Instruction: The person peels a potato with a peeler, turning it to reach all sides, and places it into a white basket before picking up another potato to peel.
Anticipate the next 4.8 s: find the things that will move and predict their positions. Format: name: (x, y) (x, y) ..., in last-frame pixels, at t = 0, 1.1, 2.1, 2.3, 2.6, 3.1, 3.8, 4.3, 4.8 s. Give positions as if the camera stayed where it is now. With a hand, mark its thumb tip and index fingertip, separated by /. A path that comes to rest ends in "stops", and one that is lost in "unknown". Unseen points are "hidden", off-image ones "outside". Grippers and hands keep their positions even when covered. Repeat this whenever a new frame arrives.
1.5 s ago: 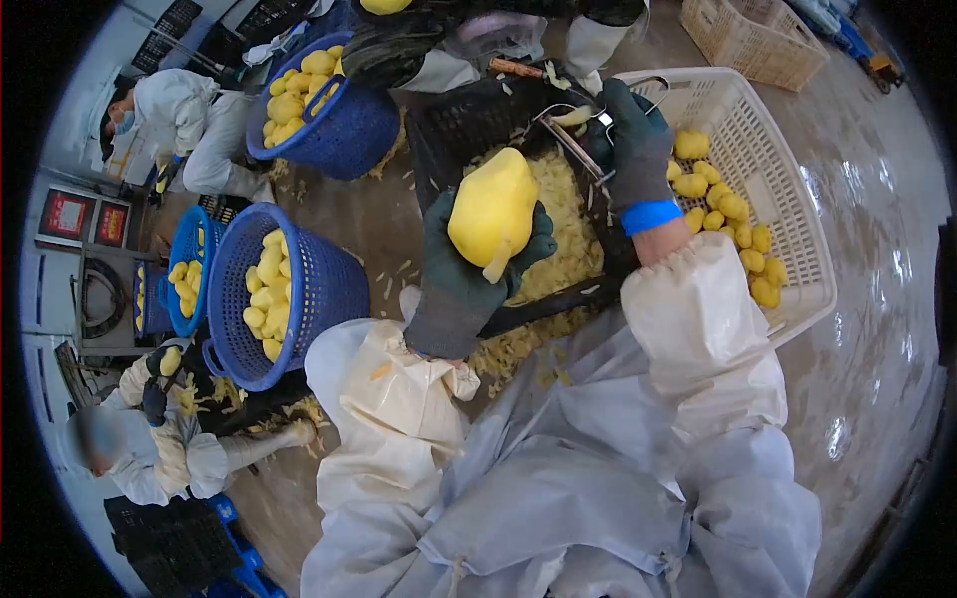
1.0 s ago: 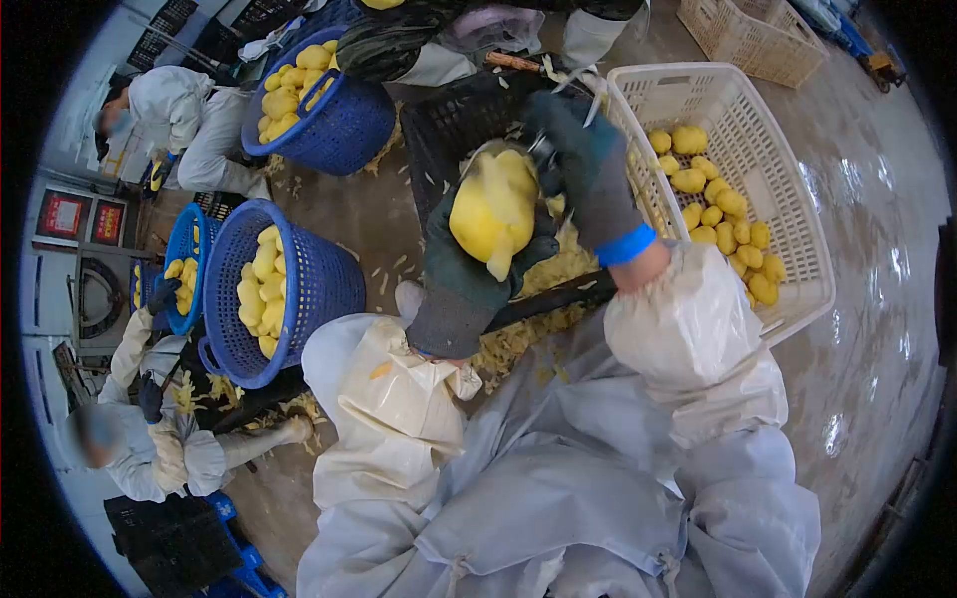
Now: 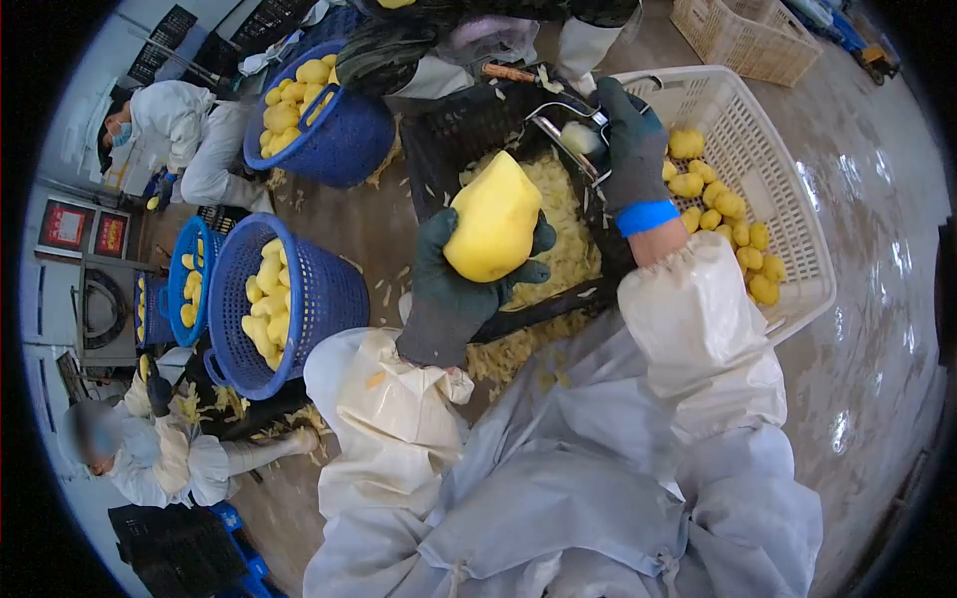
large yellow potato: (492, 218) (488, 219) (491, 223) (489, 227) (486, 226) (495, 218) (485, 223) (505, 223) (514, 233)
metal Y-shaped peeler: (591, 123) (555, 140) (582, 130) (540, 153) (551, 149) (548, 152) (564, 142) stops
left hand: (439, 206)/(510, 189) (435, 202)/(505, 189) (444, 201)/(514, 195) (437, 203)/(513, 198) (440, 206)/(515, 200) (426, 202)/(500, 184) (433, 210)/(518, 200) (470, 218)/(504, 194) (516, 245)/(509, 200)
right hand: (595, 83)/(579, 93) (571, 101)/(565, 108) (580, 89)/(569, 102) (558, 101)/(545, 113) (565, 102)/(560, 111) (565, 97)/(549, 110) (572, 98)/(556, 105) (577, 91)/(567, 107) (575, 94)/(563, 110)

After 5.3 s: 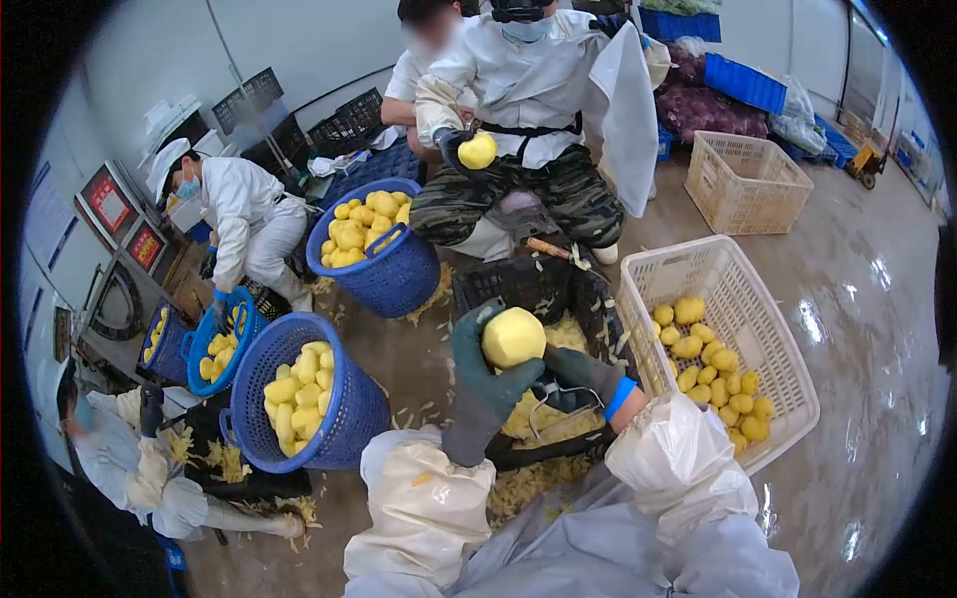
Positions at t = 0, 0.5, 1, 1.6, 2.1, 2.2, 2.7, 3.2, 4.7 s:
large yellow potato: (513, 338) (520, 348) (521, 353) (548, 376) (549, 370) (548, 375) (546, 372) (543, 369) (562, 376)
metal Y-shaped peeler: (568, 396) (568, 356) (589, 337) (577, 338) (587, 322) (609, 309) (581, 334) (591, 319) (589, 322)
left hand: (536, 363)/(492, 312) (516, 354)/(506, 321) (538, 379)/(532, 342) (564, 403)/(544, 348) (562, 397)/(547, 349) (564, 401)/(546, 349) (560, 399)/(546, 357) (545, 381)/(557, 360) (540, 371)/(560, 352)
right hand: (533, 342)/(526, 368) (553, 319)/(555, 342) (580, 298)/(577, 306) (590, 285)/(584, 302) (596, 279)/(589, 291) (624, 269)/(611, 279) (600, 287)/(593, 289) (608, 280)/(597, 287) (609, 279)/(583, 300)

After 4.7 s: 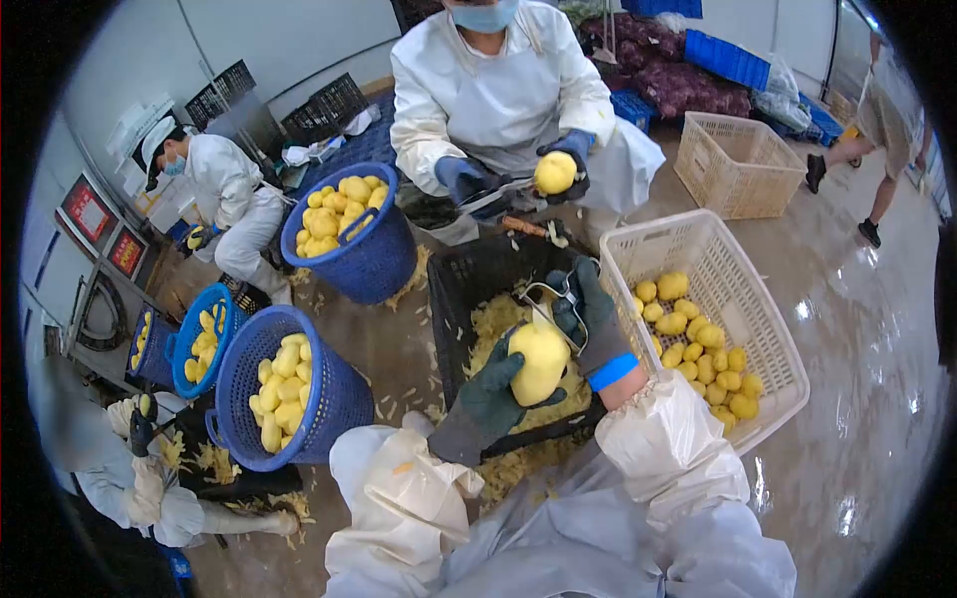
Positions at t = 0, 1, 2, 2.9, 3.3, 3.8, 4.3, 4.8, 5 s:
large yellow potato: (538, 362) (531, 360) (524, 353) (516, 355) (513, 355) (515, 354) (515, 354) (509, 353) (524, 356)
metal Y-shaped peeler: (565, 303) (555, 311) (569, 295) (582, 288) (562, 294) (550, 311) (581, 285) (597, 279) (555, 305)
left hand: (514, 358)/(536, 336) (548, 387)/(532, 343) (544, 380)/(521, 332) (490, 351)/(530, 340) (472, 342)/(524, 334) (498, 343)/(524, 334) (474, 329)/(529, 328) (477, 323)/(540, 330) (511, 361)/(526, 328)
right hand: (585, 258)/(559, 280) (565, 268)/(559, 280) (576, 263)/(566, 275) (590, 256)/(574, 266) (586, 258)/(574, 266) (565, 272)/(553, 286) (590, 256)/(576, 268) (600, 254)/(588, 268) (570, 271)/(561, 284)

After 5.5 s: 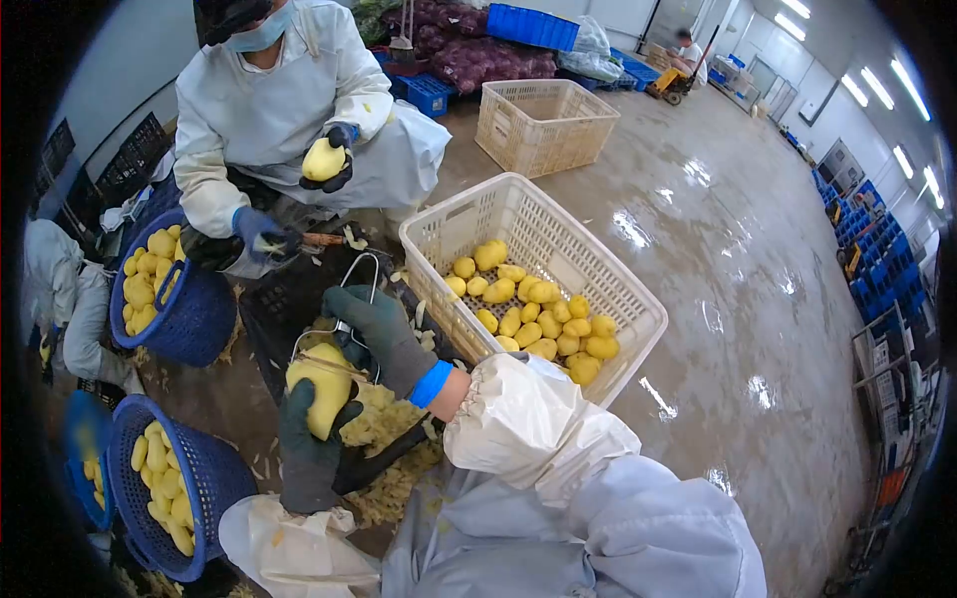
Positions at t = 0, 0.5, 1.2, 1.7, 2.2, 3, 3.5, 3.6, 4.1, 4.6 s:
large yellow potato: (320, 387) (316, 382) (328, 392) (322, 389) (323, 388) (325, 390) (320, 397) (301, 397) (153, 466) hidden
metal Y-shaped peeler: (342, 329) (372, 286) (361, 301) (358, 302) (355, 306) (354, 306) (368, 302) (378, 286) (353, 311) (619, 258)
left hand: (296, 385)/(315, 366) (295, 386)/(323, 362) (300, 388)/(335, 363) (285, 377)/(330, 360) (284, 370)/(334, 359) (320, 386)/(328, 370) (359, 399)/(321, 366) (323, 385)/(312, 363) (180, 392)/(188, 388) (242, 389)/(258, 368)
right hand: (339, 290)/(337, 308) (370, 256)/(360, 264) (361, 260)/(352, 279) (359, 264)/(351, 277) (364, 262)/(357, 275) (354, 269)/(345, 282) (361, 290)/(356, 274) (371, 255)/(366, 261) (346, 303)/(336, 281) (633, 227)/(631, 216)

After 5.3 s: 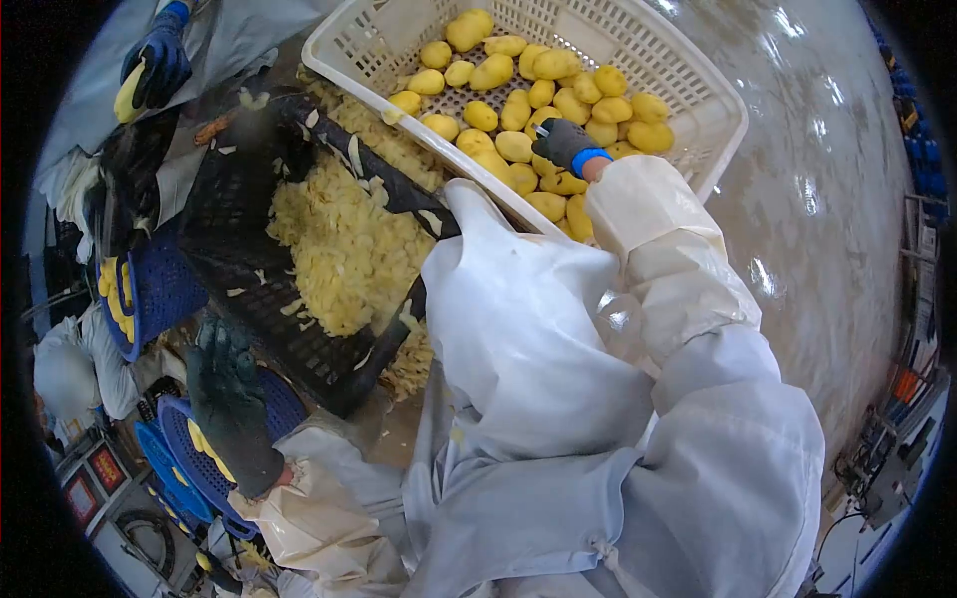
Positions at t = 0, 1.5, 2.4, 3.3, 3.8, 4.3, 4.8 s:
metal Y-shaped peeler: (543, 132) (182, 443) (176, 319) (167, 250) (184, 274) (172, 334) (180, 363)
pale round potato: (513, 147) (212, 319) (276, 278) (283, 303) (274, 307) (284, 310) (274, 308)
left hand: (194, 364)/(203, 328) (150, 445)/(151, 387) (191, 386)/(218, 350) (214, 452)/(219, 383) (253, 410)/(200, 380) (234, 430)/(227, 387) (177, 419)/(212, 363)
right hand: (534, 148)/(540, 141) (166, 460)/(169, 430) (128, 284)/(147, 292) (125, 232)/(146, 230) (138, 243)/(162, 235) (122, 306)/(147, 304) (121, 336)/(148, 322)

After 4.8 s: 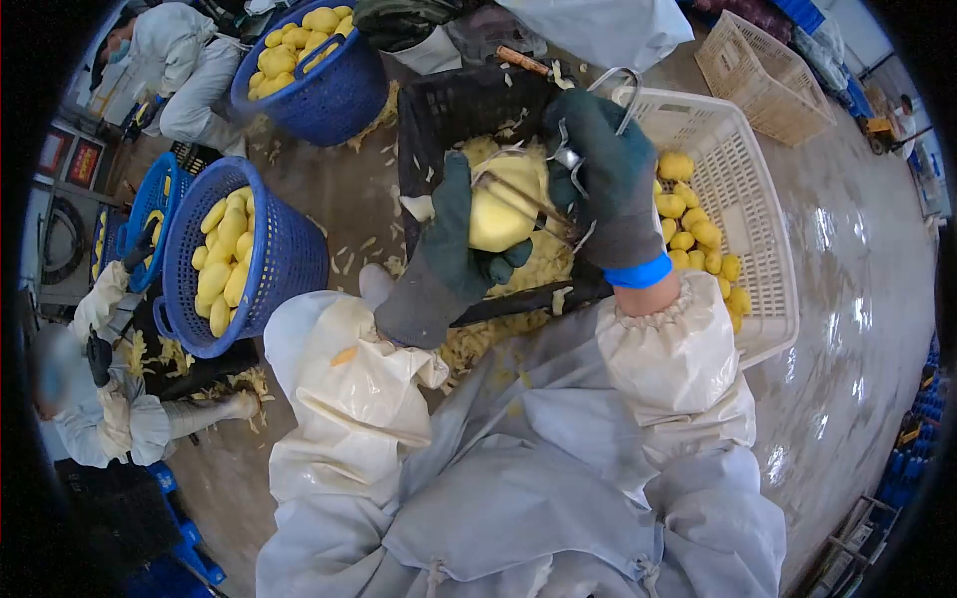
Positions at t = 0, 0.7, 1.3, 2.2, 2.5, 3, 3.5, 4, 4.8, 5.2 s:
metal Y-shaped peeler: (564, 158) (582, 134) (569, 155) (597, 134) (548, 160) (604, 134) (605, 130) (791, 207) hidden hidden
pale round potato: (507, 203) (487, 203) (490, 211) (492, 209) (499, 208) (496, 198) (164, 226) hidden hidden hidden
left hand: (451, 167)/(514, 180) (448, 164)/(506, 179) (450, 168)/(520, 180) (457, 170)/(520, 181) (468, 169)/(516, 186) (452, 160)/(518, 173) (226, 152)/(258, 129) (477, 200)/(498, 202) (537, 199)/(541, 210) (530, 199)/(532, 205)
right hand: (580, 98)/(568, 116) (598, 99)/(581, 106) (610, 94)/(588, 111) (617, 101)/(602, 93) (565, 99)/(548, 115) (628, 91)/(613, 96) (628, 89)/(604, 89) (801, 205)/(819, 182) (663, 305)/(672, 302) (657, 311)/(659, 299)

